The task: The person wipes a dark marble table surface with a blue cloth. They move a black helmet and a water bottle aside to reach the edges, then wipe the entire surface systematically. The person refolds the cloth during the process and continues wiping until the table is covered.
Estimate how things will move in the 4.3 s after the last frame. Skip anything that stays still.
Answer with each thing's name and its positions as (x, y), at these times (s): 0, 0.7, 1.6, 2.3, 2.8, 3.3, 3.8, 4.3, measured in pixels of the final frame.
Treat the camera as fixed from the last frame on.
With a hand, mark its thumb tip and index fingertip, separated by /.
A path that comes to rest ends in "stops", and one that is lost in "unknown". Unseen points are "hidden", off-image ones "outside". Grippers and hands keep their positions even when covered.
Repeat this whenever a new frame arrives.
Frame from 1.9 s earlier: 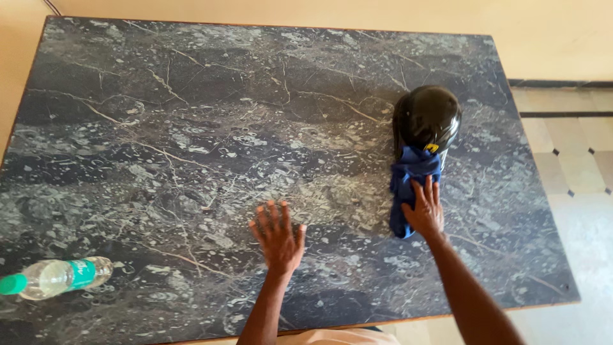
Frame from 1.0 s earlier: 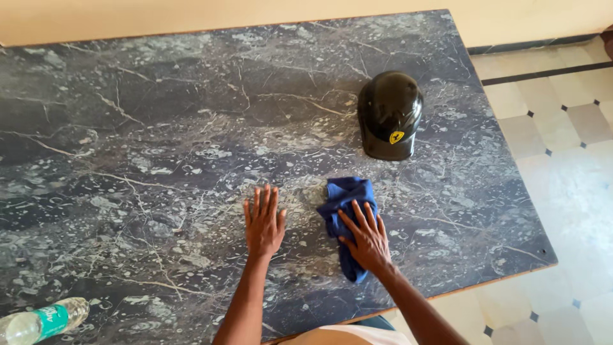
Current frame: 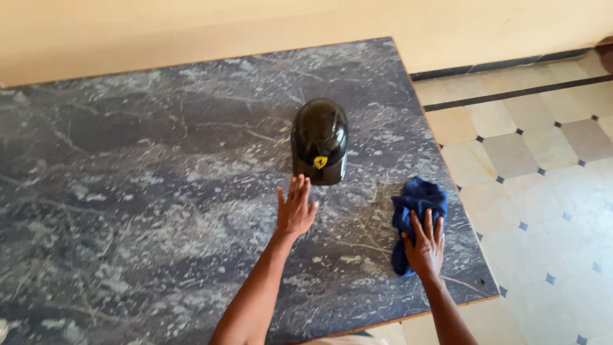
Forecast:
blue cloth: (419, 218) (419, 219) (282, 232) (245, 246) (244, 250) (240, 250) (310, 206) (229, 238)
black helmet with yellow badge: (320, 140) (264, 172) (110, 264) (32, 240) outside stops
left hand: (316, 200)/(305, 177) (258, 224)/(243, 201) (133, 299)/(87, 312) (82, 263)/(18, 284) (75, 277)/(42, 285) (224, 278)/(205, 253) (192, 245)/(164, 228) (192, 244)/(165, 226)
right hand: (403, 233)/(412, 211) (403, 235)/(414, 213) (285, 260)/(275, 237) (253, 272)/(238, 251) (253, 277)/(233, 250) (254, 277)/(233, 254) (311, 225)/(303, 200) (257, 255)/(227, 244)

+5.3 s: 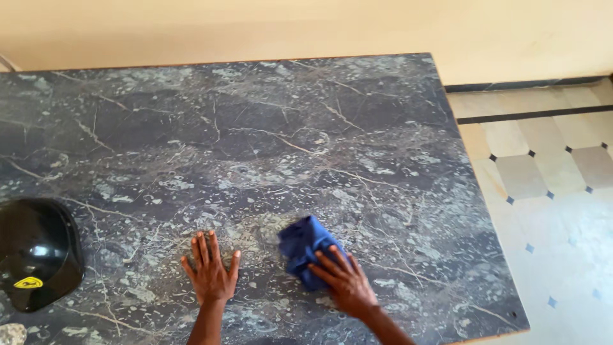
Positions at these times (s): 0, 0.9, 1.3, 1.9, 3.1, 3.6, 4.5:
blue cloth: (310, 251) (379, 277) (429, 241) (429, 217) (334, 249) (267, 276) (322, 278)
left hand: (238, 252)/(211, 231) (327, 299)/(330, 270) (329, 302)/(333, 273) (336, 277)/(317, 257) (351, 259)/(346, 234) (286, 271)/(270, 258) (340, 271)/(323, 256)
right hand: (328, 287)/(311, 263) (387, 309)/(382, 280) (419, 257)/(428, 233) (423, 237)/(426, 214) (436, 280)/(433, 258) (431, 281)/(430, 258) (484, 304)/(480, 281)

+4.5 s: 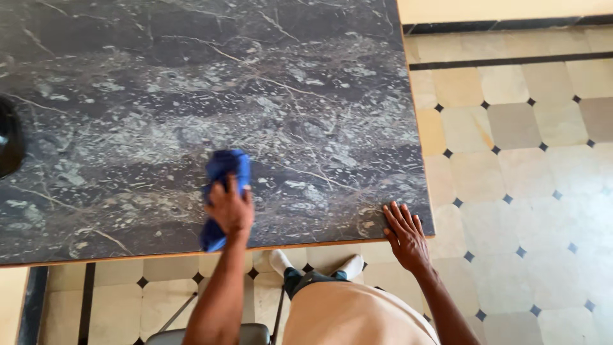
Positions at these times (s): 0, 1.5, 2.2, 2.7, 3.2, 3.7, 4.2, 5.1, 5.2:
blue cloth: (226, 192) (304, 182) (398, 186) (329, 205) (316, 196) (398, 91) (400, 83) (367, 146) (365, 136)
left hand: (247, 187)/(229, 172) (319, 185)/(305, 169) (413, 194)/(401, 178) (343, 200)/(325, 200) (324, 187)/(308, 191) (416, 83)/(401, 70) (413, 74)/(396, 69) (351, 132)/(344, 148) (349, 120)/(341, 134)
right hand: (386, 228)/(386, 205) (409, 176)/(412, 149) (450, 202)/(432, 178) (444, 198)/(426, 183) (431, 119)/(413, 106) (423, 72)/(405, 70) (406, 15)/(392, 11) outside outside

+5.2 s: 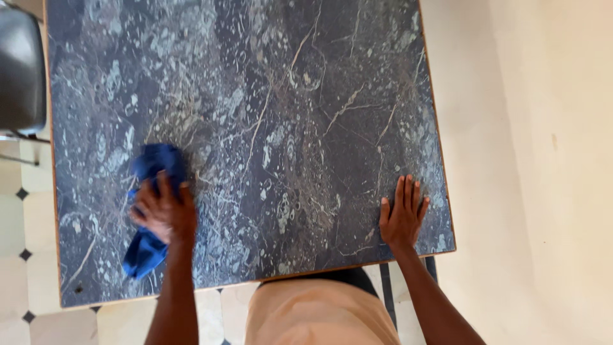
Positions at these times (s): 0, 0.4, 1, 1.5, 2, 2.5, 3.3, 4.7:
blue cloth: (155, 201) (333, 203) (212, 138) (311, 159) (255, 106) (345, 154) (334, 156) (322, 160)
left hand: (186, 183)/(162, 171) (346, 226)/(359, 208) (239, 133)/(224, 112) (325, 177)/(336, 160) (281, 105)/(271, 82) (329, 148)/(344, 155) (311, 152)/(315, 148) (306, 165)/(304, 165)
right hand: (386, 198)/(404, 177) (391, 193)/(401, 174) (394, 188)/(404, 167) (393, 188)/(403, 167) (392, 190)/(402, 169) (378, 170)/(381, 151) (355, 161)/(361, 151) (331, 192)/(335, 165)

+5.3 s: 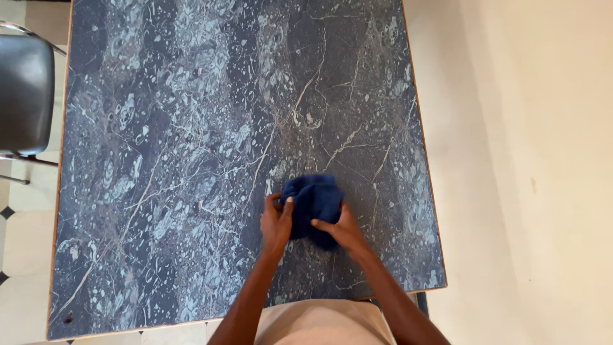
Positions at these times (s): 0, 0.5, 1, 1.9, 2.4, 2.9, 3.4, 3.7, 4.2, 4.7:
blue cloth: (313, 208) (414, 182) (338, 206) (316, 203) (278, 173) (389, 203) (303, 284) (439, 276) (316, 306) (369, 267)
left hand: (288, 199)/(283, 198) (276, 205)/(279, 200) (292, 208)/(290, 185) (227, 207)/(213, 183) (194, 206)/(174, 187) (192, 204)/(177, 184) (288, 224)/(282, 199) (283, 258)/(287, 233) (273, 271)/(276, 245) (222, 255)/(200, 240)
right hand: (314, 221)/(330, 201) (390, 208)/(420, 172) (317, 225)/(327, 191) (318, 225)/(307, 202) (268, 180)/(267, 162) (380, 214)/(384, 193) (302, 295)/(296, 280) (430, 284)/(438, 268) (315, 335)/(307, 313) (366, 281)/(368, 256)

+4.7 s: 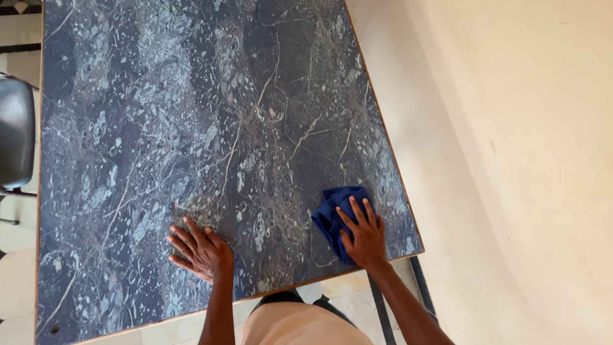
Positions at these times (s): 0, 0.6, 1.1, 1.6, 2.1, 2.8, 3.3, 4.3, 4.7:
blue cloth: (342, 218) (375, 187) (387, 181) (385, 172) (334, 58) (419, 155) (397, 121) (319, 106) (277, 93)
left hand: (206, 228)/(185, 218) (255, 228)/(226, 224) (366, 218)/(345, 209) (365, 207)/(344, 199) (365, 167)/(347, 178) (414, 197)/(405, 212) (432, 190)/(422, 205) (333, 159)/(334, 188) (332, 181)/(324, 207)
right hand: (341, 232)/(339, 209) (371, 202)/(365, 179) (397, 200)/(384, 185) (393, 193)/(372, 169) (338, 75)/(321, 57) (440, 159)/(424, 166) (409, 128)/(392, 126) (340, 111)/(322, 110) (290, 99)/(272, 96)

